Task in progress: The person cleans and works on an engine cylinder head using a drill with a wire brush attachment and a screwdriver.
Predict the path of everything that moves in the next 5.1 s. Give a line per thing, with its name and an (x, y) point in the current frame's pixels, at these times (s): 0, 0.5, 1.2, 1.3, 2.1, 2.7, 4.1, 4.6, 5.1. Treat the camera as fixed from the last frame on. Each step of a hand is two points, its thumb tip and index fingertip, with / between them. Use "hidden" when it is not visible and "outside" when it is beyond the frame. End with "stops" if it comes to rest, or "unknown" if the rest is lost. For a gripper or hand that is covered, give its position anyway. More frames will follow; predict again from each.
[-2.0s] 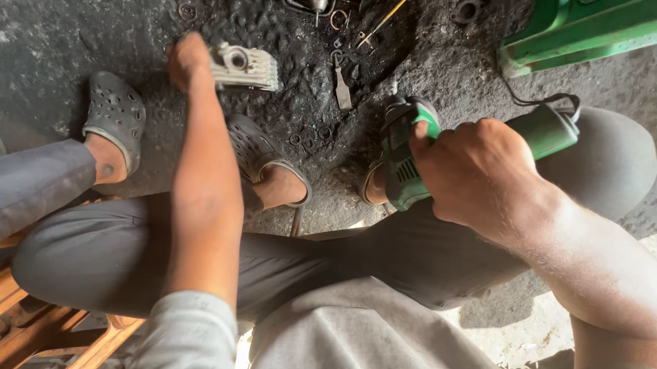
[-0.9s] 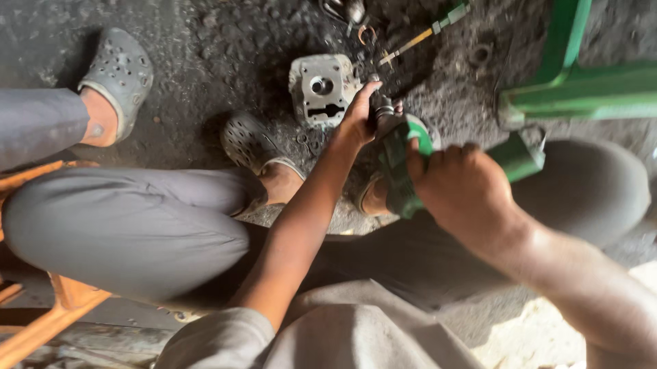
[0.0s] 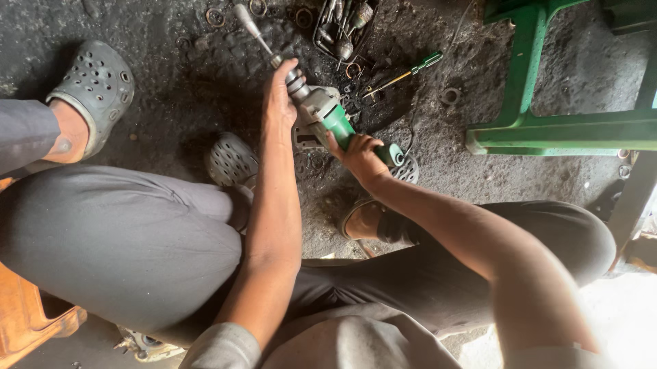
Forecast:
finned aluminium cylinder head: (311, 128) (322, 121) (306, 139) (298, 140) (282, 124) (286, 125) (298, 138) stops
green electric drill: (334, 121) (398, 186) (406, 177) (403, 184) (368, 193) (381, 188) (372, 197) (402, 154) (409, 144)
long wire brush bit: (249, 23) hidden hidden hidden (312, 113) (311, 115) hidden (334, 131) (324, 129)
left hand: (294, 62)/(291, 66) (323, 79)/(312, 62) (299, 108)/(293, 112) (288, 103)/(282, 107) (288, 84)/(276, 79) (297, 86)/(282, 76) (310, 102)/(298, 104) (314, 108)/(303, 109) (307, 106)/(296, 115)
right hand: (349, 149)/(326, 131) (402, 226)/(421, 169) (417, 218)/(437, 162) (413, 226)/(433, 165) (399, 242)/(395, 173) (413, 201)/(389, 175) (422, 235)/(400, 178) (440, 194)/(420, 170) (445, 183)/(426, 169)

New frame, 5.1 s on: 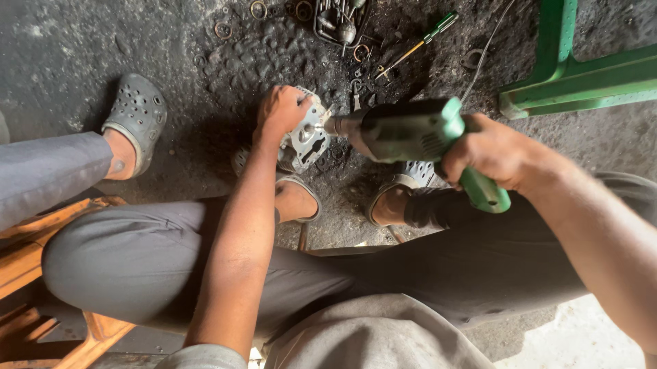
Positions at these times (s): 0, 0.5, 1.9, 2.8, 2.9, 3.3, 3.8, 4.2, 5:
finned aluminium cylinder head: (305, 133) (290, 114) (305, 128) (292, 93) (292, 91) (296, 93) stops
green electric drill: (406, 131) (393, 136) (403, 164) (411, 159) (400, 158) (355, 192) (347, 195) (348, 198) (358, 154)
long wire brush bit: (313, 127) (301, 106) (326, 128) (289, 113) (289, 110) (297, 112) (293, 112) (289, 112) (274, 109)
left hand: (308, 100)/(300, 111) (291, 76)/(280, 75) (298, 84)/(285, 89) (245, 70)/(238, 83) (246, 74)/(244, 84) (251, 76)/(245, 87) (251, 72)/(246, 80) (252, 77)/(250, 87) (245, 72)/(248, 78)
right hand: (447, 171)/(430, 156) (444, 161)/(406, 112) (436, 212)/(423, 154) (462, 217)/(438, 173) (442, 214)/(425, 158) (404, 230)/(385, 165) (393, 234)/(368, 169) (395, 245)/(384, 168) (378, 225)/(365, 170)

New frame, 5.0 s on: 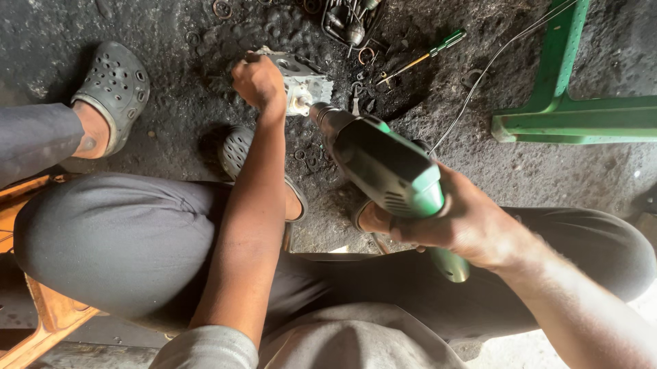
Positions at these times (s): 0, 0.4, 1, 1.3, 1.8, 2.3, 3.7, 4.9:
finned aluminium cylinder head: (302, 85) (305, 76) (314, 78) stops
green electric drill: (385, 164) (382, 164) (423, 163) (398, 183) (421, 164) (367, 188) (422, 151) (404, 169)
long wire brush bit: (304, 104) (307, 97) (311, 89) (333, 121) (313, 88) (315, 88) (329, 96) (333, 104)
left hand: (250, 56)/(252, 63) (265, 44)/(272, 54) (288, 18)/(288, 24) (293, 18)/(286, 23) (298, 13)/(289, 16) (300, 21)/(293, 21) (306, 23)/(286, 5) (309, 22)/(288, 5)
right hand: (400, 240)/(385, 180) (387, 202)/(390, 167) (446, 232)/(436, 189) (420, 241)/(421, 176) (449, 236)/(443, 171) (397, 239)/(398, 159) (426, 212)/(439, 157) (453, 211)/(441, 155)

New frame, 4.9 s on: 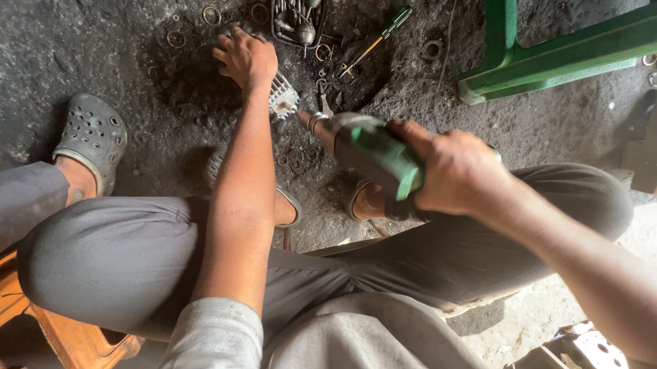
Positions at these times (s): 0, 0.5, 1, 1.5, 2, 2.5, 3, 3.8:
finned aluminium cylinder head: (279, 90) (281, 84) (273, 83) (254, 81) (253, 74) (255, 72) (263, 83) (268, 96)
green electric drill: (372, 152) (339, 178) (338, 191) (336, 197) (342, 188) (346, 188) (351, 169) (369, 165)
long wire brush bit: (288, 109) (290, 100) (283, 100) (260, 94) (255, 90) (270, 85) (269, 98) (275, 117)
left hand: (256, 39)/(232, 29) (253, 35)/(233, 31) (250, 31)/(235, 25) (236, 27)/(222, 21) (234, 22)/(225, 17) (223, 19)/(202, 18) (234, 35)/(214, 30) (256, 46)/(238, 38)
right hand: (426, 179)/(403, 130) (373, 200)/(346, 164) (378, 219)/(349, 173) (375, 216)/(345, 184) (381, 207)/(348, 187) (383, 208)/(351, 181) (371, 220)/(366, 147) (392, 216)/(386, 160)

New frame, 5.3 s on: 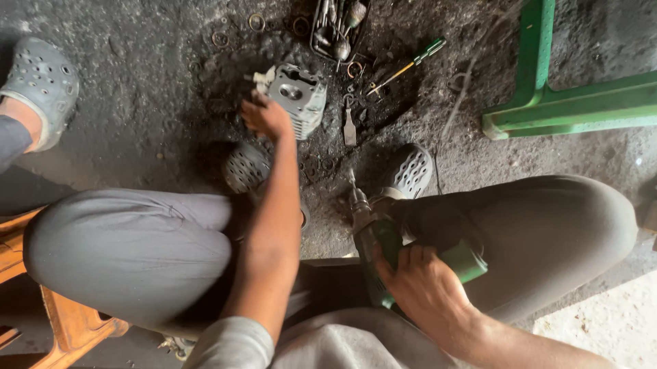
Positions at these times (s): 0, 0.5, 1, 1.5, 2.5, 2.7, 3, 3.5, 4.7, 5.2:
finned aluminium cylinder head: (296, 99) (298, 126) stops
green electric drill: (378, 251) (381, 235) (337, 163) (308, 117) (341, 141) (352, 150) (388, 180) (401, 163) stops
long wire brush bit: (351, 176) (357, 159) (274, 67) (183, 54) (221, 36) (264, 24) (360, 84) (336, 28) hidden hidden
left hand: (259, 95)/(246, 102) (346, 153)/(326, 167) (316, 97)/(316, 103) (243, 72)/(251, 72) (296, 68)/(291, 75) (300, 66)/(303, 74) (348, 102)/(353, 107) (344, 56)/(346, 58) (310, 29)/(316, 25) (307, 25)/(314, 26)
right hand: (418, 279)/(382, 239) (407, 261)/(381, 221) (373, 191)/(344, 164) (352, 140)/(318, 126) (390, 157)/(359, 126) (404, 184)/(370, 138) (422, 220)/(403, 166) (418, 226)/(394, 185) (419, 238)/(392, 186) (426, 239)/(393, 183)

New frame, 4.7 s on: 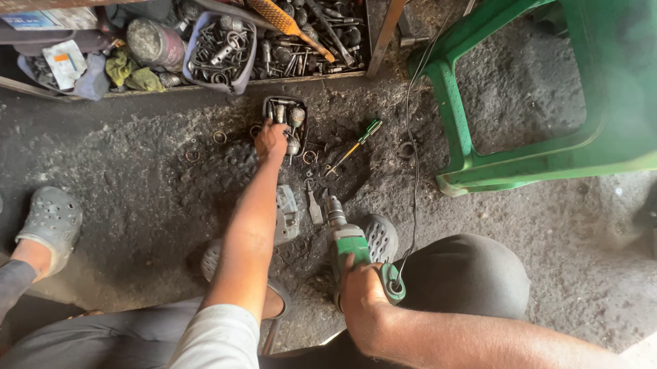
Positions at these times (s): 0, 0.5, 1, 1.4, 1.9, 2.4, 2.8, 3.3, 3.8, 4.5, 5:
green electric drill: (351, 251) (351, 250) (350, 248) (350, 250) (348, 250) (348, 247) (349, 252) (344, 266) (334, 256) (328, 247) (328, 249)
small metal drill bit: hidden hidden hidden hidden hidden hidden (296, 168) (316, 198) hidden hidden hidden
left hand: (279, 134)/(285, 129) (278, 131)/(284, 129) (276, 129)/(279, 132) (279, 131)/(273, 127) (283, 129)/(285, 130) (284, 132)/(283, 131) (298, 175)/(295, 171) (314, 194)/(324, 198) (303, 183)/(301, 180) (294, 184)/(302, 188) (294, 183)/(303, 193)
right hand: (377, 324)/(348, 272) (383, 325)/(347, 270) (379, 321)/(348, 269) (384, 320)/(349, 271) (381, 323)/(346, 273) (379, 320)/(346, 272) (370, 317)/(345, 279) (377, 312)/(345, 270) (362, 301)/(340, 268) (346, 303)/(343, 283) (346, 308)/(343, 283)

